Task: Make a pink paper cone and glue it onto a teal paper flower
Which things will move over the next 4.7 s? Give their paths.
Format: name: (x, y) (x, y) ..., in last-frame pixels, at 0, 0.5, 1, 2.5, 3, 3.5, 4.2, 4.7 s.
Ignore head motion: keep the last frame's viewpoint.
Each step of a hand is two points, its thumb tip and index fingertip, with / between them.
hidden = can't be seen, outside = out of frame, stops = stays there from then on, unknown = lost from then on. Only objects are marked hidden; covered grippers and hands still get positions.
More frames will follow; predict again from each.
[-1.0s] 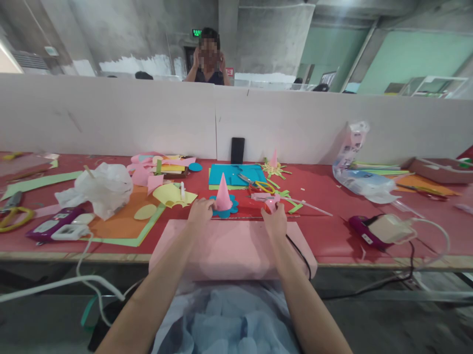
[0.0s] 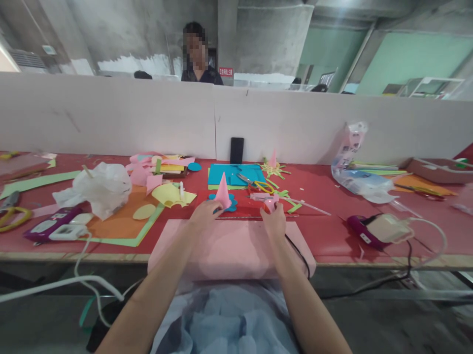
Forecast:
pink paper cone on teal paper flower: (223, 195) (223, 193) (222, 193) (231, 188) stops
pink hot glue gun: (266, 200) (254, 200) (257, 199) (255, 201) (254, 201) (254, 201) (258, 201) (261, 201)
left hand: (224, 211)/(223, 211) (223, 204)/(224, 205) (220, 213)/(225, 204) (235, 202)/(238, 199) (235, 202)/(238, 198) (235, 202)/(238, 198) stops
right hand: (264, 208)/(274, 202) (254, 211)/(261, 203) (256, 210)/(264, 203) (259, 212)/(263, 204) (259, 213)/(261, 204) (260, 213)/(262, 203) (263, 212)/(265, 202) (265, 211)/(268, 203)

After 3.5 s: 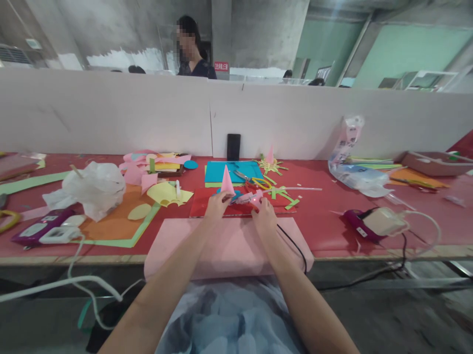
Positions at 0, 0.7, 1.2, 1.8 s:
pink hot glue gun: (251, 198) (255, 198) (258, 197) (264, 196)
right hand: (257, 209)/(259, 200) (260, 209)/(262, 199) (262, 207)/(265, 199) (264, 205)/(272, 199)

